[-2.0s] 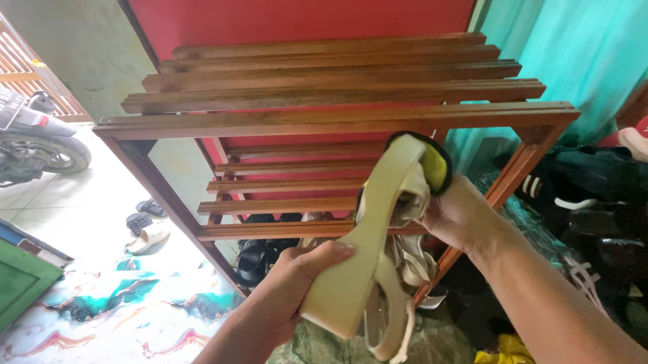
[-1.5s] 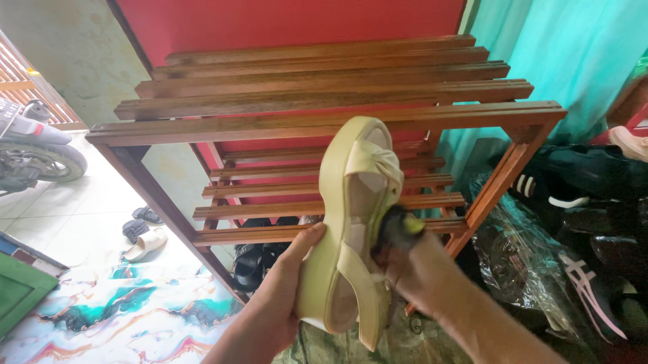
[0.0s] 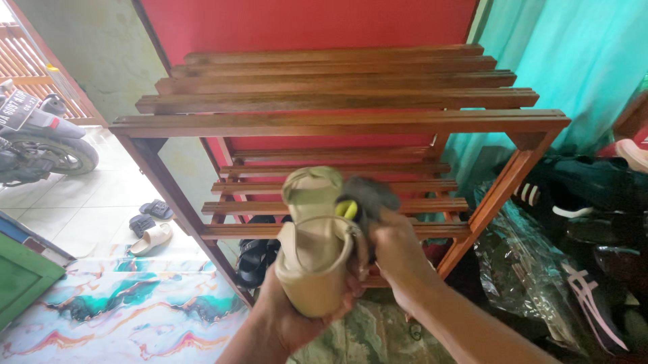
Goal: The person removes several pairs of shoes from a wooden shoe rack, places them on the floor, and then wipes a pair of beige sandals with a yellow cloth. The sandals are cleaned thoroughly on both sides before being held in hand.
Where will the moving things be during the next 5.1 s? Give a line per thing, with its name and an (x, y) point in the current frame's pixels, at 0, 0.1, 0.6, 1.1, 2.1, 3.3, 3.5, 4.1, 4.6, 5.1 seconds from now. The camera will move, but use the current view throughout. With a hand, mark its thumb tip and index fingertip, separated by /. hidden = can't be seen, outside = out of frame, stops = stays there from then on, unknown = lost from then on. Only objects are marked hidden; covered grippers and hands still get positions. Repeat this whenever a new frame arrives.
beige wedge sandal: (315, 243) (303, 243) (305, 251) (310, 256) (312, 251) (355, 261) (337, 246) (353, 249) (345, 255) (338, 249)
yellow and grey cloth: (364, 204) (360, 216) (407, 246) (400, 269) (400, 253) (377, 208) (388, 202) (380, 191) (371, 191) (354, 190)
left hand: (307, 237)/(345, 245) (291, 235)/(329, 242) (284, 242)/(329, 258) (294, 241)/(339, 254) (296, 240)/(338, 253) (336, 238)/(352, 263) (318, 221)/(351, 249) (334, 224)/(355, 243) (330, 217)/(354, 232) (322, 227)/(355, 255)
right hand: (354, 209)/(343, 218) (356, 245)/(344, 243) (417, 194)/(404, 207) (382, 209)/(343, 236) (408, 211)/(385, 220) (331, 188)/(325, 223) (325, 202)/(323, 206) (332, 181)/(324, 212) (334, 210)/(328, 192) (323, 205)/(336, 208)

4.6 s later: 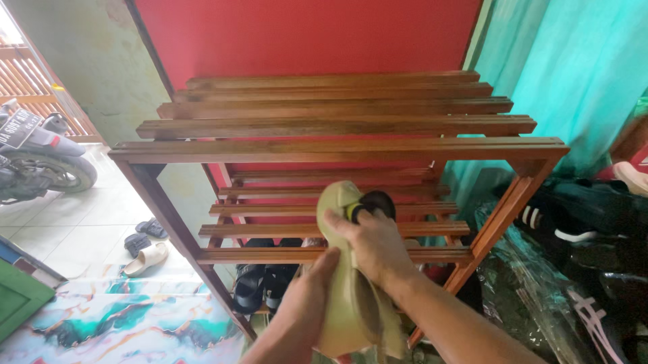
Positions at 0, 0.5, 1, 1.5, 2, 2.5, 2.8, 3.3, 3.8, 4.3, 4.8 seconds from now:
beige wedge sandal: (346, 273) (339, 267) (348, 266) (343, 283) (313, 273) (309, 276) (318, 270) (356, 288) (363, 278) (360, 273) (356, 264)
yellow and grey cloth: (372, 207) (355, 207) (390, 242) (417, 280) (411, 255) (452, 257) (440, 288) (380, 226) (393, 216) (392, 210) (397, 207)
left hand: (331, 235)/(355, 249) (323, 244)/(357, 272) (327, 256)/(349, 284) (316, 270)/(332, 294) (292, 258)/(326, 281) (294, 250)/(323, 269) (295, 247)/(325, 269) (338, 273)/(341, 298) (346, 261)/(348, 270) (346, 256)/(355, 281) (342, 241)/(347, 246)
right hand: (335, 227)/(328, 208) (324, 222)/(337, 224) (372, 192)/(371, 190) (392, 243)/(375, 242) (437, 207)/(427, 216) (486, 209)/(433, 205) (449, 245)/(411, 238) (362, 221)/(343, 229) (358, 213)/(345, 226) (351, 210)/(335, 226) (353, 199)/(337, 222)

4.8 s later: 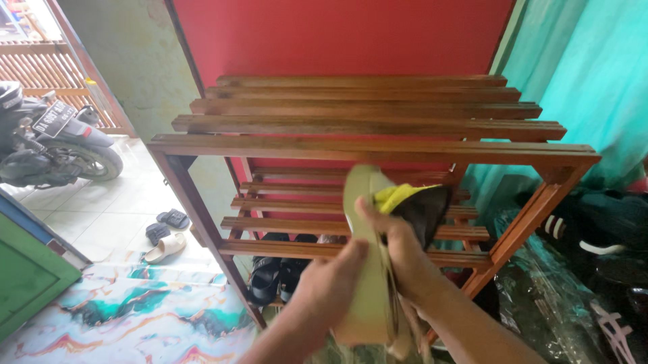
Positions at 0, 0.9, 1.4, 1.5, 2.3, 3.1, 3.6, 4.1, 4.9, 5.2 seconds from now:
beige wedge sandal: (372, 261) (371, 253) (383, 256) (372, 251) (367, 280) (348, 298) (358, 314) (380, 263) (370, 268) (349, 246)
yellow and grey cloth: (415, 207) (413, 209) (424, 208) (419, 210) (417, 224) (398, 242) (421, 246) (431, 278) (409, 301) (379, 330)
left hand: (359, 237)/(363, 243) (354, 238)/(362, 254) (369, 239)/(369, 240) (354, 239)/(363, 256) (369, 264)/(381, 278) (360, 268)/(350, 276) (368, 299)/(357, 297) (349, 267)/(366, 278) (337, 270)/(353, 270) (322, 249)/(342, 261)
right hand: (372, 196)/(354, 219) (361, 199)/(350, 217) (376, 193)/(360, 208) (365, 205)/(352, 221) (374, 223)/(373, 231) (353, 243)/(365, 236) (390, 223)/(393, 228) (456, 216)/(412, 227) (426, 251)/(385, 256) (404, 272)/(367, 281)

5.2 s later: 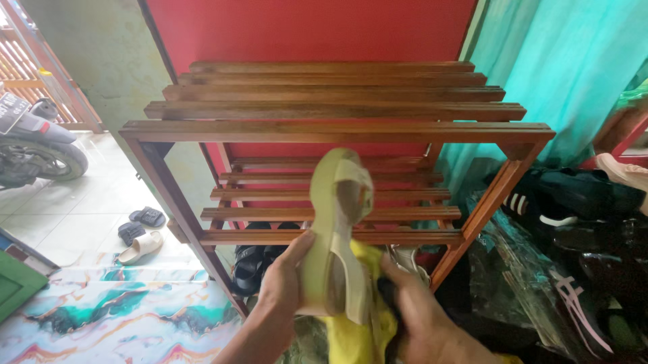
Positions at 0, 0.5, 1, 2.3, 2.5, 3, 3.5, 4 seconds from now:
beige wedge sandal: (333, 235) (319, 228) (324, 256) (299, 227) (325, 246) (326, 254) (356, 256) (355, 255)
yellow and grey cloth: (364, 313) (355, 322) (373, 231) (353, 223) (343, 205) (348, 226) (371, 200) (397, 213)
left hand: (306, 239)/(327, 251) (301, 233)/(319, 242) (311, 233)/(337, 243) (319, 223)/(355, 230) (314, 219)/(350, 227) (312, 228)/(334, 248) (356, 254)/(342, 266) (361, 283)/(335, 265)
right hand: (386, 256)/(351, 268) (376, 263)/(347, 275) (329, 240)/(329, 255) (309, 258)/(323, 234) (306, 192)/(337, 225) (311, 197)/(335, 230) (338, 160)/(351, 199) (389, 148)/(385, 179)

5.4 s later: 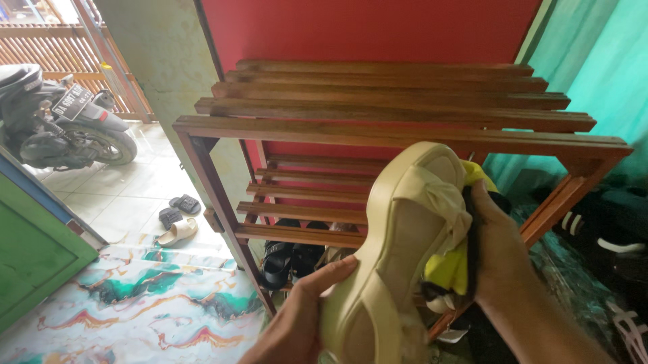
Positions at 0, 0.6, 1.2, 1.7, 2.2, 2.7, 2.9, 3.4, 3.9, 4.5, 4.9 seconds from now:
beige wedge sandal: (397, 253) (386, 262) (363, 244) (372, 258) (384, 291) (369, 298) (376, 291) (383, 283) (392, 273) (385, 276) (404, 270)
yellow and grey cloth: (461, 238) (442, 217) (433, 238) (432, 229) (381, 215) (422, 233) (427, 223) (395, 214) (433, 243) (408, 205) (462, 248)
left hand: (352, 256)/(381, 270) (351, 259)/(388, 265) (342, 246)/(387, 275) (331, 243)/(396, 287) (337, 241)/(377, 281) (348, 241)/(351, 271) (366, 241)/(353, 285) (374, 251)/(359, 292) (373, 254)/(346, 287) (371, 251)/(348, 291) (371, 261)/(354, 295)
right hand: (480, 195)/(442, 196) (457, 194)/(421, 199) (421, 226)/(394, 227) (436, 223)/(417, 217) (398, 196)/(396, 205) (375, 251)/(376, 244) (373, 236)/(379, 208) (402, 195)/(415, 194) (426, 184)/(439, 211) (409, 210)/(422, 217) (451, 177)/(435, 203)

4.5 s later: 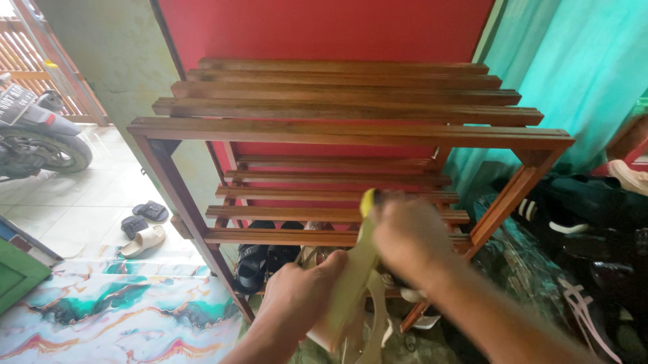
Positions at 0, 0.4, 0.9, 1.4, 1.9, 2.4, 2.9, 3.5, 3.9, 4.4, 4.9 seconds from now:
beige wedge sandal: (355, 278) (375, 271) (376, 248) (353, 258) (357, 265) (339, 282) (336, 286) (330, 280) (332, 288) (324, 280) (328, 297)
yellow and grey cloth: (377, 205) (428, 244) (422, 219) (384, 212) (391, 176) (403, 246) (392, 240) (362, 185) (388, 228) (389, 218) (372, 221)
left hand: (341, 254)/(320, 296) (341, 264)/(326, 299) (331, 245)/(365, 247) (324, 257)/(371, 277) (315, 258)/(351, 276) (301, 272)/(331, 289) (300, 278)/(330, 302) (298, 267)/(342, 293) (299, 284)/(331, 307) (293, 278)/(322, 301) (294, 290)/(327, 309)
right hand: (377, 211)/(390, 216) (416, 176)/(402, 202) (419, 174)/(391, 181) (375, 208)/(383, 215) (390, 155)/(373, 158) (385, 211)/(370, 221) (370, 200)/(358, 214) (356, 192)/(358, 209) (360, 217)/(358, 214) (370, 213)/(368, 222) (344, 203)/(342, 208)

